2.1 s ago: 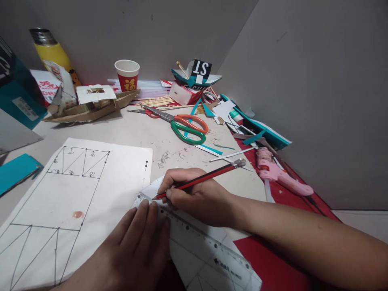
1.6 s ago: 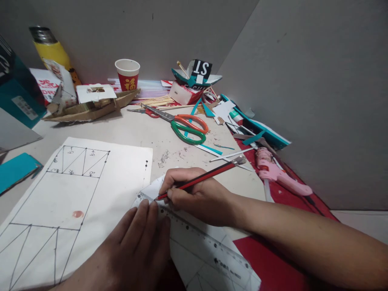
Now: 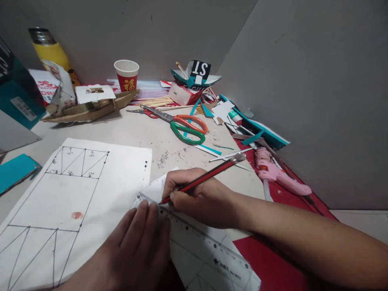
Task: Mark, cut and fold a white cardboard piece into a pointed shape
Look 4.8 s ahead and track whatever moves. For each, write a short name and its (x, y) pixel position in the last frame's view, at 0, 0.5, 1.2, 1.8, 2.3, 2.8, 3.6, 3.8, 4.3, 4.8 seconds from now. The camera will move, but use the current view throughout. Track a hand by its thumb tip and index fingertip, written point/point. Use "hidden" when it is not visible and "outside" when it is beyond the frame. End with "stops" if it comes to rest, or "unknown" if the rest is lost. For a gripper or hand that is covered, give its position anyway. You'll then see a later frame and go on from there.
red and black pencil: (202, 179) (202, 179) (204, 178) (237, 162) (215, 188) (186, 225) (212, 240) outside (247, 244) (216, 212)
clear plastic ruler: (196, 238) (196, 239) (196, 239) (194, 246) (192, 261) (170, 242) (209, 269) (296, 237) (215, 222) (189, 208)
white cardboard piece with pencil lines: (194, 242) (194, 242) (194, 242) (194, 242) (193, 238) (181, 230) (191, 253) (195, 254) (107, 267) (116, 261)
left hand: (174, 277)/(168, 223) (172, 281)/(167, 224) (167, 271)/(167, 224) (159, 257)/(167, 232) (162, 274)/(169, 252) unknown
right hand: (177, 198)/(171, 206) (179, 199)/(178, 206) (181, 201)/(184, 210) (179, 163)/(168, 174) (170, 184)/(165, 180) (195, 279)/(186, 262) (215, 257)/(198, 263) (258, 219)/(253, 229) (205, 225)/(191, 212) (188, 211)/(177, 189)

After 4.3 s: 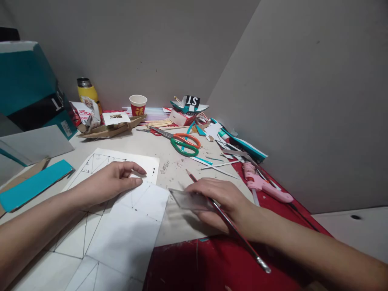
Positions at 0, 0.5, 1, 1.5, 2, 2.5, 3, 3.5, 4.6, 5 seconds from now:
red and black pencil: (223, 216) (206, 202) (214, 204) (224, 197) (224, 202) (222, 196) (220, 202) (257, 191) (251, 183) (241, 191)
clear plastic ruler: (203, 204) (187, 200) (192, 206) (199, 188) (197, 193) (198, 186) (192, 198) (222, 179) (216, 182) (211, 195)
white cardboard piece with pencil lines: (124, 242) (132, 238) (133, 240) (134, 239) (133, 238) (135, 234) (135, 238) (131, 237) (130, 230) (123, 218)
left hand: (147, 179)/(147, 176) (145, 175)/(146, 172) (143, 194)/(154, 188) (143, 194)/(153, 188) (144, 194)/(154, 188) (143, 194)/(154, 187) (144, 193)/(154, 188) (144, 195)/(154, 186) (145, 180)/(148, 163) (135, 164)/(134, 157)
right hand: (196, 207)/(186, 198) (186, 203)/(178, 187) (196, 208)/(186, 192) (194, 194)/(193, 185) (196, 201)/(190, 188) (197, 190)/(189, 177) (199, 196)/(185, 187) (213, 173)/(203, 175) (209, 170)/(206, 177) (196, 179)/(192, 188)

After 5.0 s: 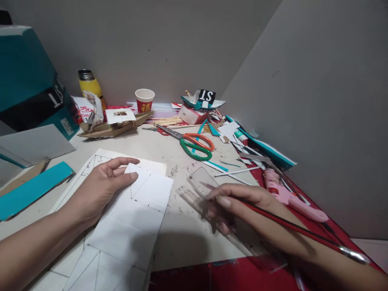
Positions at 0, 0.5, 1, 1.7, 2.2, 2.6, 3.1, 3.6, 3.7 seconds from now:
red and black pencil: (278, 220) (248, 248) (241, 253) (240, 254) (240, 255) (240, 254) (262, 241) (258, 231) (249, 225)
clear plastic ruler: (233, 218) (202, 229) (197, 228) (198, 229) (197, 229) (197, 228) (212, 212) (216, 202) (213, 200)
white cardboard piece with pencil lines: (124, 234) (130, 243) (134, 247) (134, 248) (134, 247) (134, 247) (124, 247) (127, 244) (128, 244)
left hand: (140, 172)/(138, 163) (149, 176)/(146, 170) (155, 182)/(151, 175) (156, 182)/(151, 177) (157, 182)/(153, 177) (157, 182)/(153, 177) (155, 184)/(154, 176) (152, 189)/(152, 172) (150, 193)/(151, 172)
right hand: (214, 195)/(207, 205) (198, 229)/(200, 240) (198, 235)/(213, 249) (197, 232)/(218, 246) (204, 239)/(222, 245) (199, 234)/(217, 245) (210, 213)/(206, 220) (210, 207)/(197, 203) (210, 204)/(196, 200)

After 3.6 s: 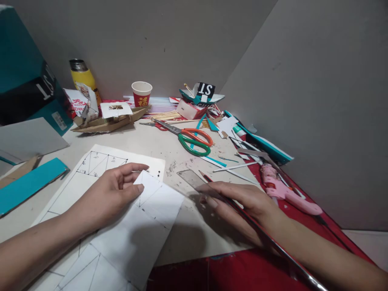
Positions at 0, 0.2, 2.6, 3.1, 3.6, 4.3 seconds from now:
red and black pencil: (258, 226) (248, 220) (256, 200) hidden hidden (270, 200)
clear plastic ruler: (215, 198) (212, 195) (216, 188) hidden hidden (222, 212)
white cardboard piece with pencil lines: (124, 241) (125, 241) (175, 237) (166, 237) (150, 239) (133, 233)
left hand: (150, 186)/(149, 168) (148, 190)/(148, 168) (162, 235)/(173, 207) (157, 228)/(172, 193) (146, 217)/(160, 183) (141, 201)/(146, 173)
right hand: (209, 202)/(196, 199) (208, 200)/(195, 196) (199, 196)/(195, 187) unknown

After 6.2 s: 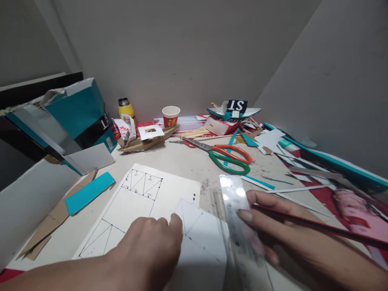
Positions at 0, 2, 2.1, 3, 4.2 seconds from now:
red and black pencil: (315, 225) (335, 281) (281, 274) (258, 254) (246, 255)
clear plastic ruler: (244, 234) (228, 249) (218, 254) (186, 250) (194, 260)
white cardboard piece with pencil lines: (197, 263) (183, 254) (183, 253) (188, 263) (186, 270)
left hand: (169, 234)/(171, 238) outside/(215, 259) outside/(222, 265) (188, 221)/(193, 204) (185, 241)/(193, 203)
right hand: (227, 209)/(239, 212) (230, 252)/(224, 218) (229, 278)/(217, 231) (231, 228)/(227, 222) (225, 242)/(219, 226)

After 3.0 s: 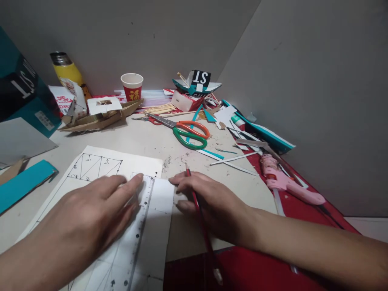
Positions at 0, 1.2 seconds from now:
red and black pencil: (201, 220) (193, 223)
clear plastic ruler: (132, 238) (147, 240)
white cardboard piece with pencil lines: (138, 247) (136, 254)
left hand: (137, 207)/(147, 186) (140, 223)/(150, 184)
right hand: (182, 202)/(179, 197) (177, 215)/(172, 202)

